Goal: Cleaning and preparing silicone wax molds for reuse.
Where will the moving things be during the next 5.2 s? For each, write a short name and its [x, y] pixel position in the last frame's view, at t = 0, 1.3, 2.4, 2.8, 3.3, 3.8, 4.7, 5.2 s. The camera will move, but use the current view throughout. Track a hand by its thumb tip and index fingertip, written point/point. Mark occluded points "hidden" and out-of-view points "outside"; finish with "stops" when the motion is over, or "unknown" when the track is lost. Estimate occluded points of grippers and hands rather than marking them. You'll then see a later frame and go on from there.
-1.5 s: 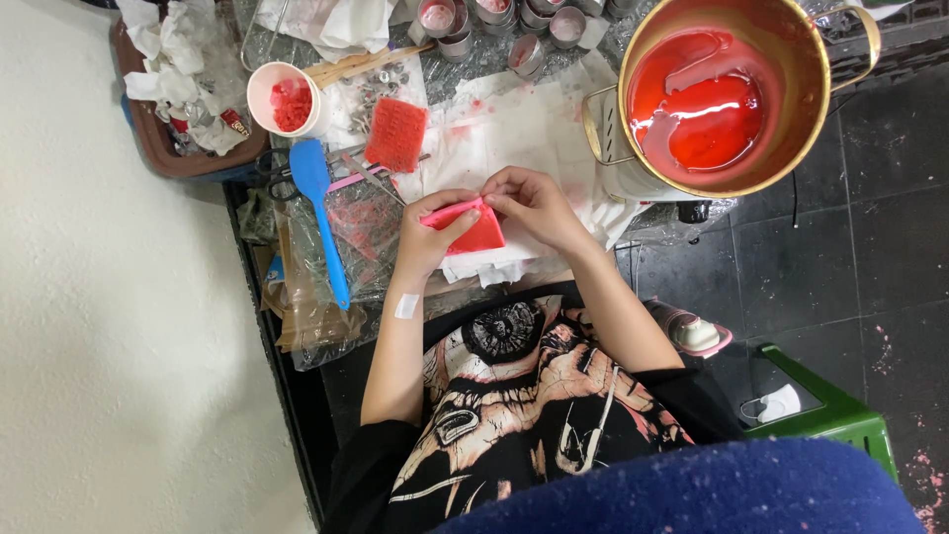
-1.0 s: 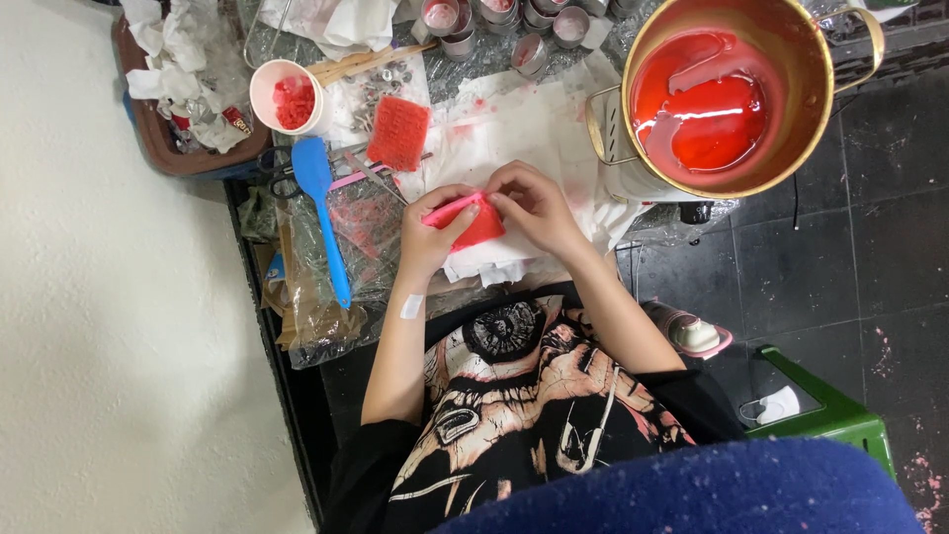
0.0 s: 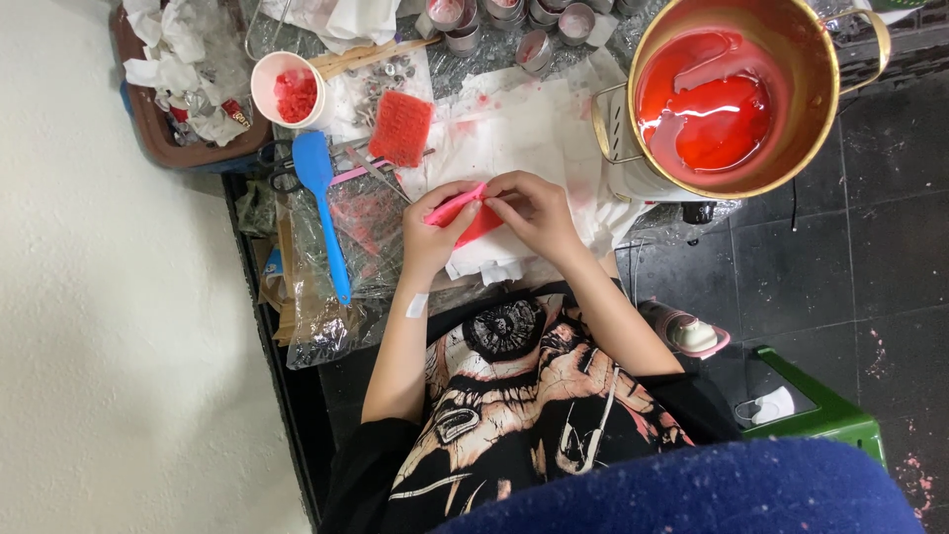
pink silicone mold with red wax: [466, 214] [467, 215] [475, 208] [473, 205] [475, 206] [478, 207] [458, 218] [449, 243]
small red wax piece: hidden hidden [509, 178] hidden hidden hidden hidden [510, 151]
left hand: [474, 204]/[473, 186] [481, 212]/[475, 187] [499, 194]/[491, 179] [502, 186]/[496, 181] [492, 183]/[486, 179] [500, 192]/[491, 183] [491, 240]/[444, 173] [456, 236]/[445, 207]
right hand: [492, 201]/[492, 191] [492, 204]/[490, 194] [516, 177]/[506, 171] [514, 180]/[506, 175] [545, 153]/[514, 140] [542, 174]/[526, 122] [491, 206]/[490, 192] [522, 176]/[521, 161]

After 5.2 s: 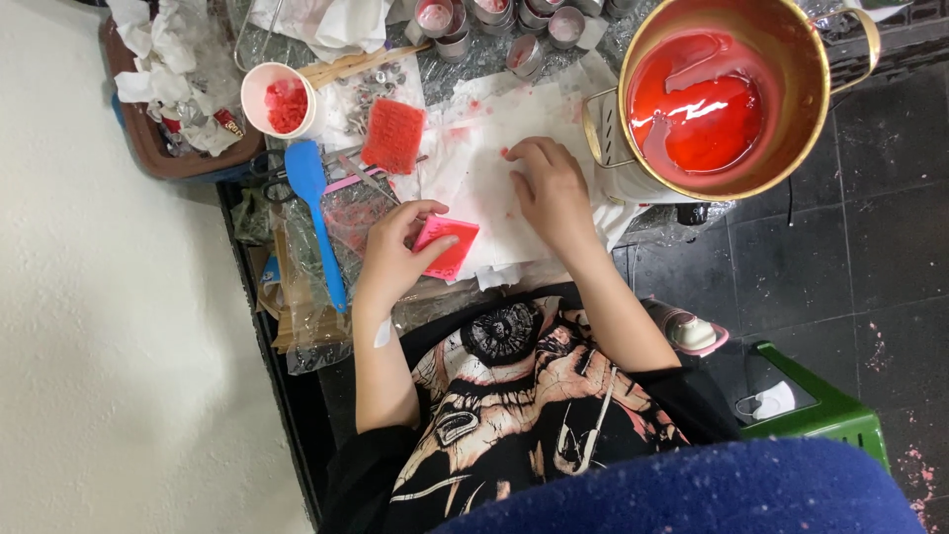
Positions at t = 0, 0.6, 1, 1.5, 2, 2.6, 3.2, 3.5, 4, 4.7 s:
pink silicone mold with red wax: [445, 246] [441, 225] [452, 207] [462, 204] [468, 203] stops
left hand: [452, 238]/[440, 210] [434, 213]/[427, 186] [445, 198]/[443, 175] [433, 192]/[445, 177] [434, 201]/[443, 189] [449, 210]/[441, 191] [450, 207]/[451, 193] [449, 206]/[449, 198] [450, 206]/[433, 187] [449, 207]/[429, 187]
right hand: [516, 177]/[515, 162] [502, 159]/[504, 149] [508, 194]/[513, 180] [519, 183]/[515, 163] [471, 204]/[475, 189] stops

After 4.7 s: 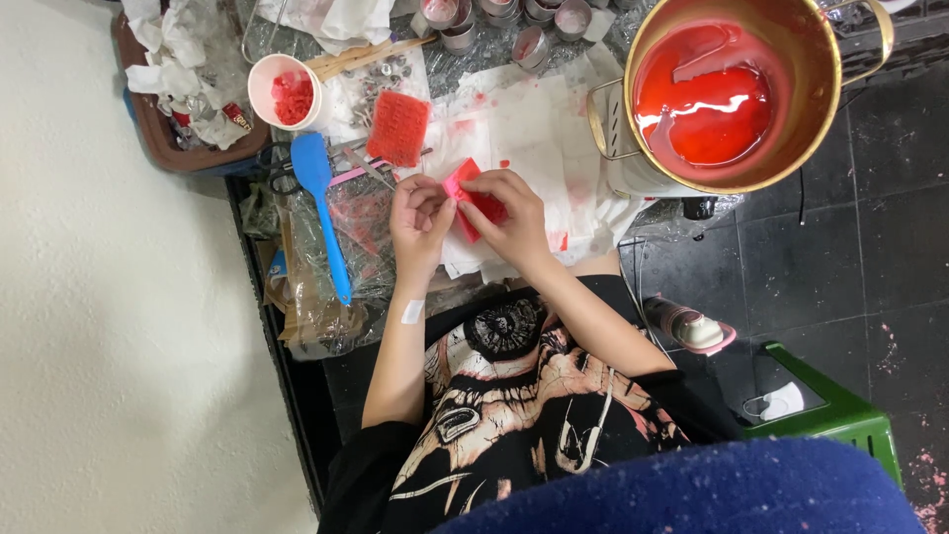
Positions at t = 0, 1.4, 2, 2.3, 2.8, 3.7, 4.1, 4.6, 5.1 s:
left hand: [451, 202]/[431, 182] [452, 205]/[451, 189] [461, 212]/[459, 193] [461, 212]/[460, 192] [462, 213]/[458, 192] [463, 215]/[457, 192] [466, 213]/[456, 194] [459, 202]/[448, 193] [440, 202]/[427, 192]
right hand: [466, 202]/[469, 185] [462, 211]/[477, 194] [477, 212]/[484, 194] [476, 213]/[485, 192] [481, 212]/[487, 187] [477, 212]/[483, 181] [474, 215]/[481, 179] [467, 218]/[475, 181] [525, 181]/[531, 167]

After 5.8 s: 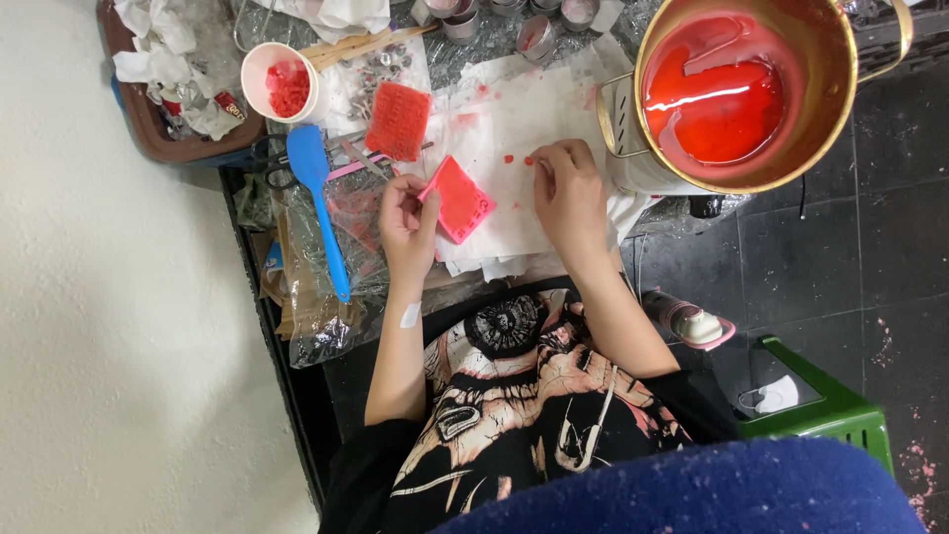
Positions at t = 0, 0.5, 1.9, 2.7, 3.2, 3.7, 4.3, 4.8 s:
right hand: [540, 167]/[538, 156] [496, 193]/[505, 174] [459, 199]/[469, 191] [463, 197]/[471, 192] stops

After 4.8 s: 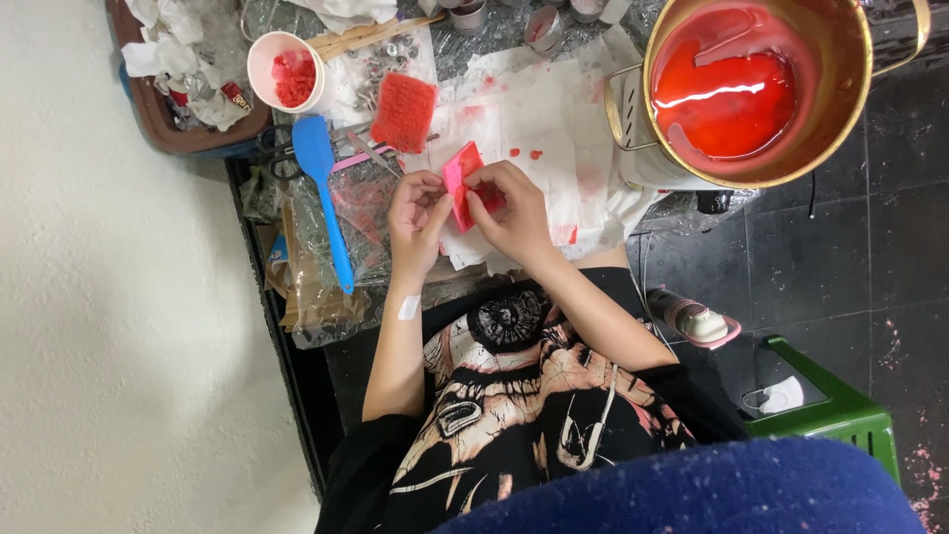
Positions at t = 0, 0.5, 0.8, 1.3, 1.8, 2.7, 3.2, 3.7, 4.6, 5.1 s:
pink silicone mold with red wax: [466, 185] [464, 186] [464, 185] [463, 183] [462, 183] [456, 182] [445, 166] [444, 166] [450, 168] [451, 170]
left hand: [450, 198]/[437, 180] [448, 196]/[438, 178] [448, 197]/[439, 177] [450, 197]/[436, 171] [447, 195]/[433, 176] [441, 186]/[426, 161] [449, 199]/[438, 185] [453, 200]/[444, 182] [462, 203]/[455, 189] [466, 208]/[457, 193]

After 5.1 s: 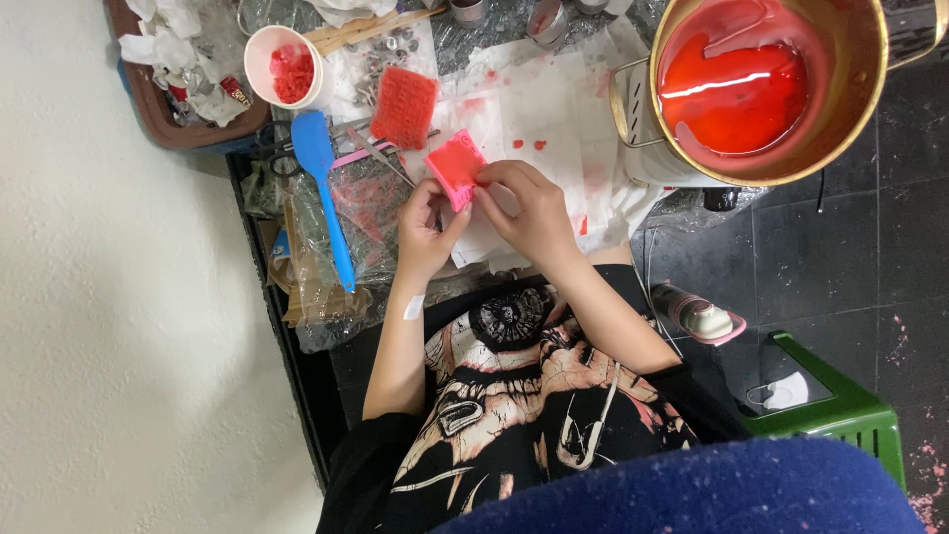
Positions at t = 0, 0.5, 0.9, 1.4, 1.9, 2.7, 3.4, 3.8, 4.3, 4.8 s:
small red wax piece: hidden hidden hidden hidden [483, 179] hidden hidden hidden [539, 161] hidden
left hand: [470, 206]/[461, 190] [472, 207]/[459, 191] [472, 208]/[459, 188] [470, 206]/[457, 186] [468, 204]/[456, 188] [467, 201]/[458, 189] [452, 193]/[444, 178] stops
right hand: [480, 192]/[482, 180] [482, 190]/[481, 174] [479, 185]/[482, 175] [476, 188]/[477, 174] [472, 189]/[476, 176] [473, 191]/[481, 178] [533, 185]/[544, 180] [550, 168]/[553, 159] [563, 172]/[552, 150] [550, 179]/[525, 140]

